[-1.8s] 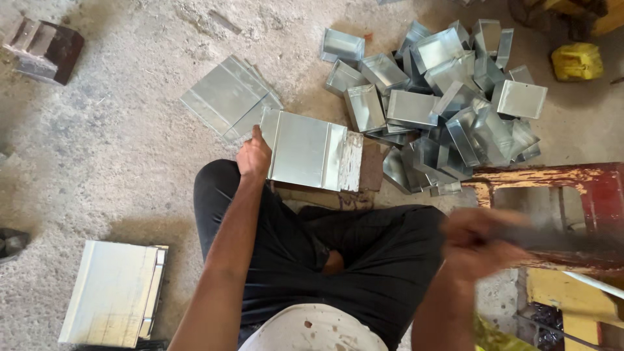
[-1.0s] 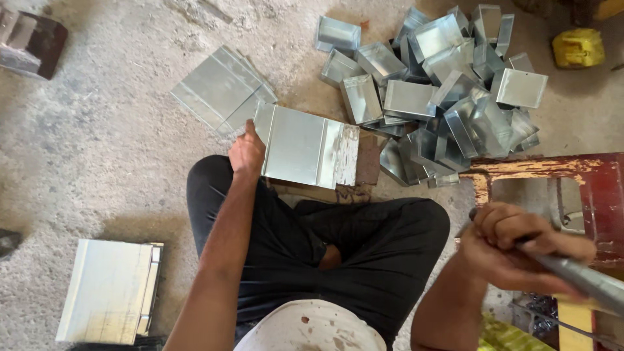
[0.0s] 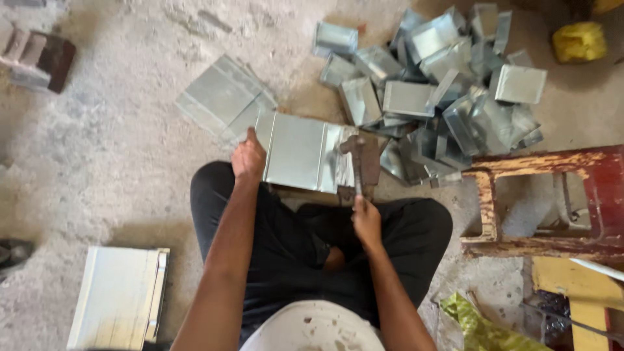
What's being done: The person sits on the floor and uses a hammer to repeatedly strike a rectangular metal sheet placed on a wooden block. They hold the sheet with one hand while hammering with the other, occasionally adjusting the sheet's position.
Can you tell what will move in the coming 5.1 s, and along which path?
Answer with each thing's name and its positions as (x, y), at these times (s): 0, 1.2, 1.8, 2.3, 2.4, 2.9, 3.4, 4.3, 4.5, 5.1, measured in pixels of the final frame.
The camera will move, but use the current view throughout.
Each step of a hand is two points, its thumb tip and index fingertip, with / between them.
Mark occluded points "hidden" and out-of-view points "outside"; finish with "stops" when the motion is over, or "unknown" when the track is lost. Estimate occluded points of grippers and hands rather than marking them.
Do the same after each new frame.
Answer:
claw hammer: (357, 171) (459, 158) (356, 154) (361, 168) (365, 165) (389, 152) (444, 159) (375, 148) (465, 149) (448, 137)
left hand: (255, 142)/(253, 131) (254, 150)/(251, 138) (256, 139)/(252, 127) (321, 144)/(320, 122) (322, 143)/(322, 122) (320, 144)/(320, 121) (320, 144)/(316, 123) (316, 147)/(316, 134) stops
right hand: (366, 194)/(357, 205) (419, 177)/(408, 178) (363, 179)/(357, 188) (364, 196)/(357, 206) (368, 194)/(359, 203) (373, 179)/(368, 188) (407, 187)/(393, 183) (379, 185)/(370, 194) (430, 193)/(411, 189) (423, 184)/(408, 187)

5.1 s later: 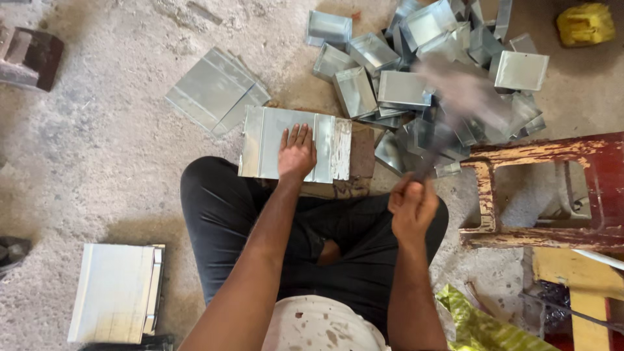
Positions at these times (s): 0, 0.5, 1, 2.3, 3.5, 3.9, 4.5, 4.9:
claw hammer: (441, 135) (372, 144) (350, 161) (354, 174) (343, 192) (438, 209) (356, 194) (368, 197)
creased rectangular metal sheet: (288, 144) (287, 146) (285, 144) (286, 142) (284, 140) (285, 140) (287, 145) (293, 131)
left hand: (311, 142)/(308, 128) (310, 144)/(307, 130) (309, 144)/(307, 129) (309, 142)/(308, 125) (307, 143)/(305, 127) (308, 143)/(305, 126) (308, 156)/(308, 130) (317, 128)/(301, 105)
right hand: (414, 185)/(399, 186) (380, 191)/(375, 197) (356, 195)/(355, 201) (359, 209)/(353, 219) (350, 221)/(347, 230) (406, 238)/(389, 232) (364, 223)/(353, 234) (370, 219)/(357, 229)

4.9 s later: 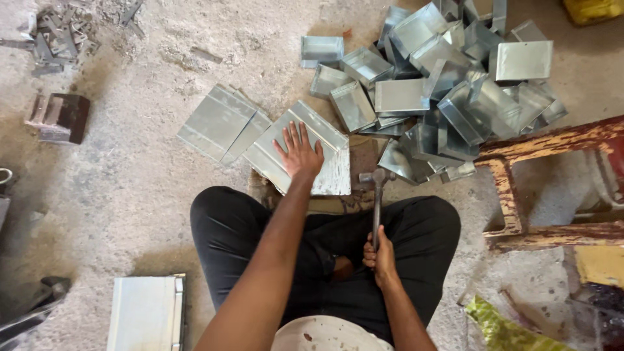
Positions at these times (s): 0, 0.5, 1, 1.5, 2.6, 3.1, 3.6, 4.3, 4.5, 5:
claw hammer: (377, 205) (379, 204) (380, 201) (401, 215) (332, 195) (542, 290) (529, 191) (454, 161) (495, 227) (393, 181)
creased rectangular metal sheet: (295, 148) (308, 151) (309, 146) (316, 140) (310, 128) (311, 130) (315, 131) (312, 134) stops
left hand: (319, 141)/(301, 122) (290, 146)/(271, 132) (292, 160)/(273, 148) (306, 144)/(282, 144) (303, 135)/(280, 138) (302, 136)/(283, 140) (304, 136)/(284, 140) (302, 138)/(282, 142) stops
right hand: (382, 227)/(369, 239) (380, 225)/(371, 238) (377, 225)/(372, 238) (379, 242)/(372, 241) (348, 219)/(346, 223) (486, 274)/(461, 241) (463, 216)/(449, 216) (429, 211)/(415, 207) (424, 229)/(414, 212) (380, 211)/(375, 217)

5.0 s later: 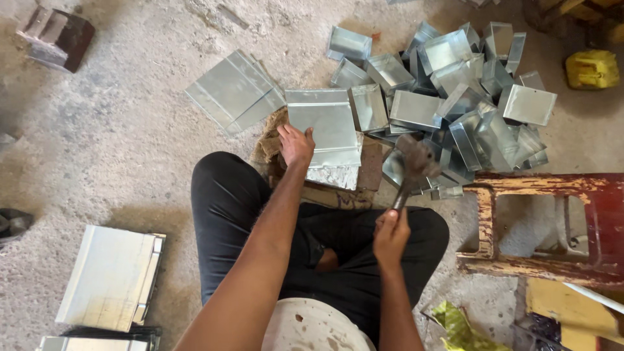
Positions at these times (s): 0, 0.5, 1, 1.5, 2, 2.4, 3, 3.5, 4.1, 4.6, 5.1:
claw hammer: (407, 185) (389, 178) (379, 178) (391, 192) (544, 234) (402, 164) (365, 169) (362, 190) (424, 199) (518, 220) (402, 175)
right hand: (390, 210)/(381, 215) (379, 203)/(376, 206) (378, 200)/(372, 209) (384, 216)/(378, 211) (460, 232)/(445, 217) (400, 203)/(388, 214) (370, 205)/(362, 214) (355, 219)/(356, 217) (392, 224)/(379, 224) (446, 240)/(429, 220) (401, 222)/(391, 217)

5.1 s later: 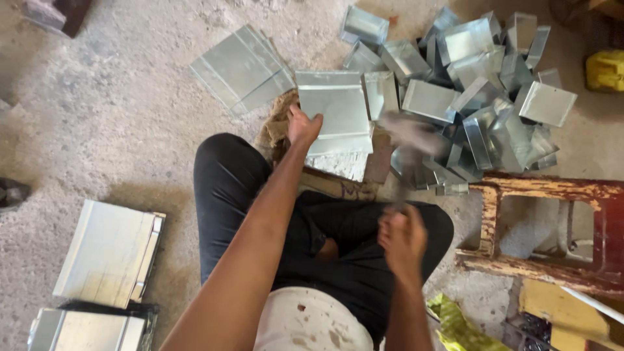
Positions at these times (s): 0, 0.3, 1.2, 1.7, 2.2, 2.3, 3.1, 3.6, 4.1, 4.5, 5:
claw hammer: (407, 171) (487, 256) (360, 164) (366, 177) (515, 252) (432, 215) (357, 170) (354, 174) (377, 171) (362, 178) (370, 188)
creased rectangular metal sheet: (333, 111) (334, 111) (331, 107) (335, 104) (333, 103) (333, 103) (328, 91) (313, 104) (336, 120) (323, 134) (330, 134)
left hand: (323, 113)/(296, 103) (319, 109)/(301, 103) (314, 104)/(301, 104) (316, 104)/(303, 104) (313, 102)/(302, 103) (312, 102)/(301, 103) (310, 97)/(296, 94) (293, 105)/(276, 95) (329, 155)/(353, 141) (335, 176)/(338, 152) (306, 135)/(279, 107)
right hand: (402, 217)/(391, 212) (419, 249)/(401, 232) (367, 200)/(358, 205) (359, 208)/(356, 208) (441, 249)/(423, 223) (383, 225)/(374, 218) (345, 201)/(347, 206) (340, 198)/(342, 205) (368, 193)/(374, 189) (355, 199)/(362, 194) (367, 186)/(370, 181)

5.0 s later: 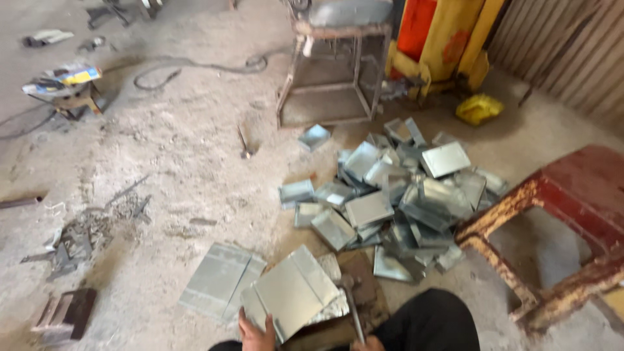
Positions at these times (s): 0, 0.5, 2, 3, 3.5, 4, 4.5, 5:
claw hammer: (354, 312) hidden (334, 321) (338, 304) (333, 298) (339, 289) (321, 295) (331, 273)
creased rectangular metal sheet: (290, 292) (284, 294) (269, 301) (269, 301) (271, 303) (272, 303) stops
left hand: (270, 307)/(238, 301) (282, 285)/(249, 276) (248, 313)/(218, 307) (251, 312)/(220, 306) (250, 313)/(220, 306) stops

